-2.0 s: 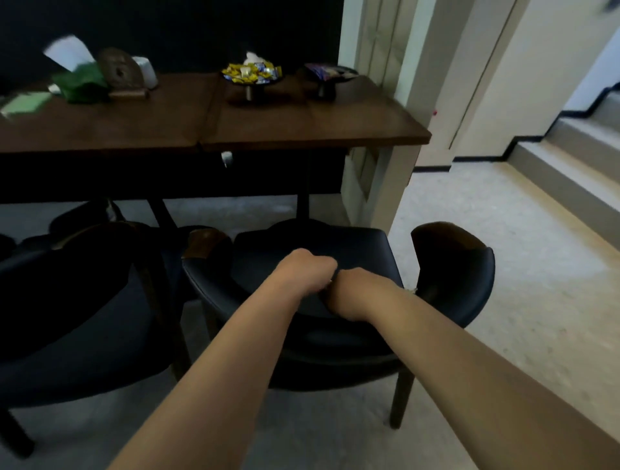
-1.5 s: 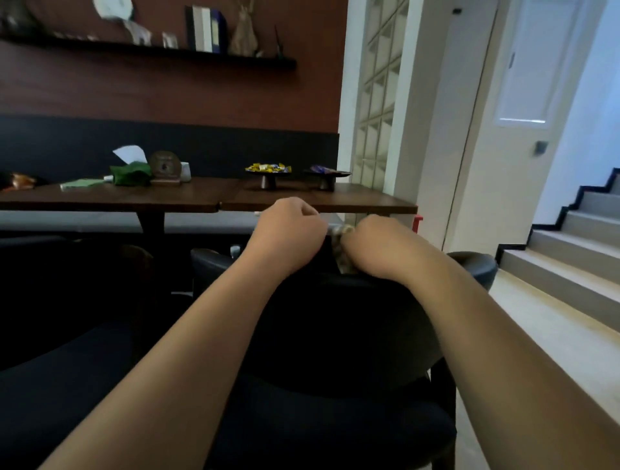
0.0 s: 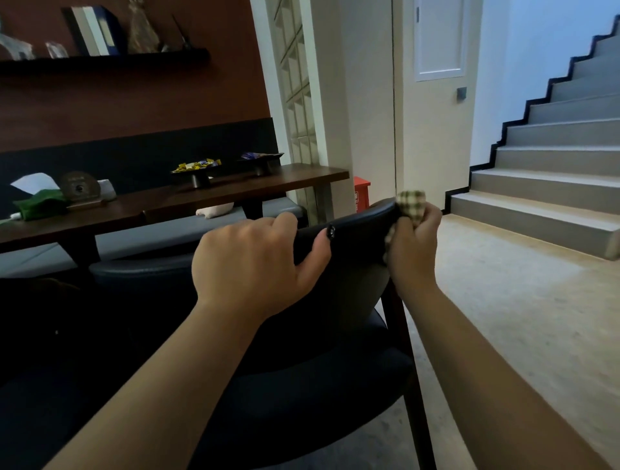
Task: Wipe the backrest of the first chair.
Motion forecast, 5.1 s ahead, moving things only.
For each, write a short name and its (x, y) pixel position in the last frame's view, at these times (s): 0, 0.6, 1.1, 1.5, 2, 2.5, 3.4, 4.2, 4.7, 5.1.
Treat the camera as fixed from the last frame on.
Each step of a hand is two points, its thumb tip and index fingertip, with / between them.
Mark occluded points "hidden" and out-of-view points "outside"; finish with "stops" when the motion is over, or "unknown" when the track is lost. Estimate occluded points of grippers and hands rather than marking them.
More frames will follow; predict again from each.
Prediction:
green and beige checkered cloth: (409, 207) (401, 167) (418, 198) (391, 250) (427, 261) (389, 227) (377, 308) (376, 237) (357, 250) (327, 343)
left hand: (325, 228)/(283, 256) (318, 216)/(291, 255) (316, 216)/(287, 257) (314, 217)/(285, 256) (317, 218)/(286, 256) (315, 217)/(285, 258) (314, 215)/(287, 253) (227, 233)/(217, 256) stops
right hand: (404, 214)/(409, 202) (405, 177)/(394, 176) (416, 215)/(409, 203) (407, 251)/(396, 222) (416, 258)/(428, 248) (379, 241)/(392, 216) (368, 314)/(363, 307) (357, 252)/(389, 224) (342, 266)/(371, 238) (328, 363)/(332, 320)

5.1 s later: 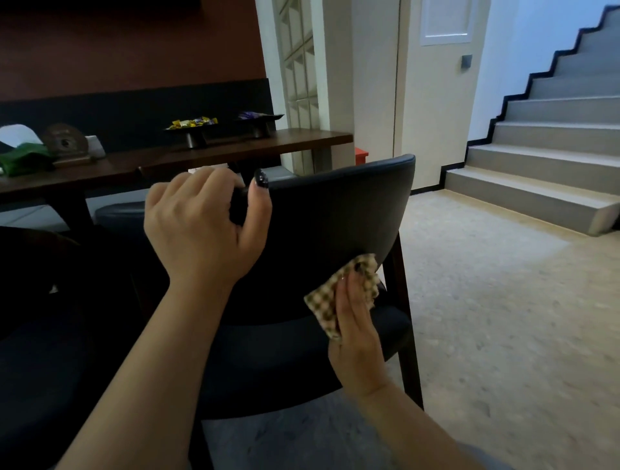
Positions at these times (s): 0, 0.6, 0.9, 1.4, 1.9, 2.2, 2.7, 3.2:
green and beige checkered cloth: (339, 294) (372, 168) (335, 304) (297, 231) (270, 226) (294, 314) (248, 300) (184, 263)
left hand: (247, 172)/(237, 194) (250, 173)/(237, 195) (251, 173)/(237, 197) (211, 179)/(226, 202) (142, 177)/(162, 210) (145, 176)/(163, 210) (145, 180)/(163, 212) (75, 236)/(150, 224)
right hand: (338, 313)/(345, 271) (365, 200)/(388, 164) (339, 317)/(332, 290) (293, 232)/(295, 191) (278, 234)/(250, 216) (334, 317)/(298, 320) (273, 312)/(243, 309) (149, 243)/(162, 218)

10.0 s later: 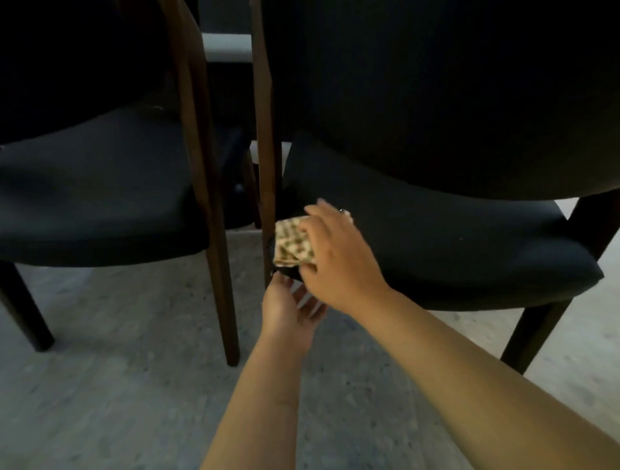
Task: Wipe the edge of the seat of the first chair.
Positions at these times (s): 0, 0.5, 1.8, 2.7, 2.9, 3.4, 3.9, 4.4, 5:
green and beige checkered cloth: (295, 241) (333, 251) (521, 244) (565, 266) (478, 271) (295, 232) (303, 245) (367, 273) (604, 299)
left hand: (287, 273)/(303, 267) (311, 279)/(305, 276) (340, 288)/(309, 269) (363, 285)/(358, 277) (359, 282)/(356, 277) (256, 281)/(277, 277) (249, 282)/(256, 285) (320, 287)/(331, 283) (359, 291)/(361, 289)
right hand: (300, 264)/(302, 224) (361, 274)/(340, 241) (533, 270)/(526, 216) (535, 287)/(576, 254) (453, 295)/(463, 252) (275, 260)/(271, 257) (300, 290)/(291, 287) (364, 310)/(357, 306) (616, 292)/(599, 282)

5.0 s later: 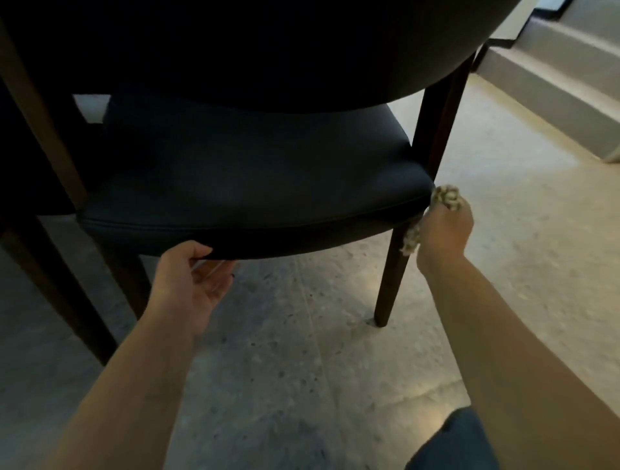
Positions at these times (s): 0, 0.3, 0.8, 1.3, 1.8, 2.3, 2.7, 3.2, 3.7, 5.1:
green and beige checkered cloth: (434, 211) (384, 226) (304, 243) (198, 204) (245, 211) (269, 178) (279, 296) (279, 296) (267, 382) (514, 275)
left hand: (213, 251)/(213, 248) (211, 255)/(216, 249) (214, 256)/(215, 251) (172, 254)/(181, 245) (173, 251)/(175, 242) (183, 241)/(182, 235) (218, 224)/(218, 187) (256, 342)/(258, 335) (252, 389)/(238, 378) (419, 247)/(410, 232)
right hand: (442, 204)/(431, 197) (383, 221)/(391, 213) (312, 236)/(304, 225) (171, 246)/(188, 193) (272, 223)/(258, 190) (241, 195)/(264, 147) (290, 220)/(286, 202) (293, 261)/(290, 259) (288, 314)/(280, 310) (480, 240)/(463, 228)

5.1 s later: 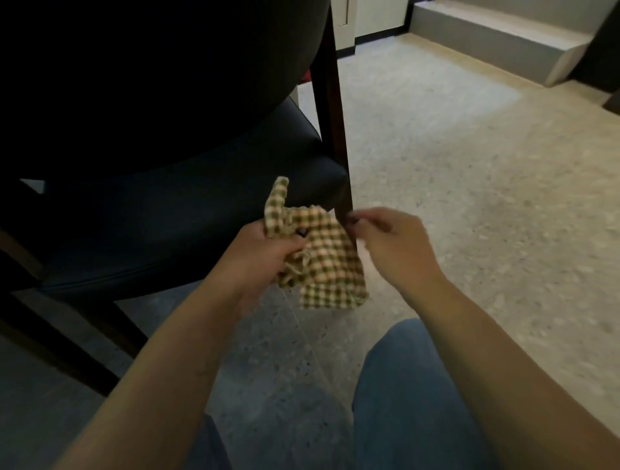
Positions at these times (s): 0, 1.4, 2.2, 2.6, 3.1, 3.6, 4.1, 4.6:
green and beige checkered cloth: (318, 252) (274, 275) (296, 272) (277, 285) (249, 296) (222, 258) (272, 275) (230, 304)
left hand: (308, 237)/(306, 224) (262, 230)/(279, 230) (259, 237)/(285, 231) (277, 239)/(300, 244) (274, 277)/(275, 237) (233, 230)/(256, 228) (271, 238)/(287, 225) (257, 270)/(252, 236)
right hand: (360, 216)/(349, 209) (279, 264)/(287, 247) (326, 264)/(326, 247) (287, 254)/(295, 245) (292, 299)/(277, 284) (290, 237)/(281, 224) (298, 226)/(288, 206) (263, 294)/(254, 250)

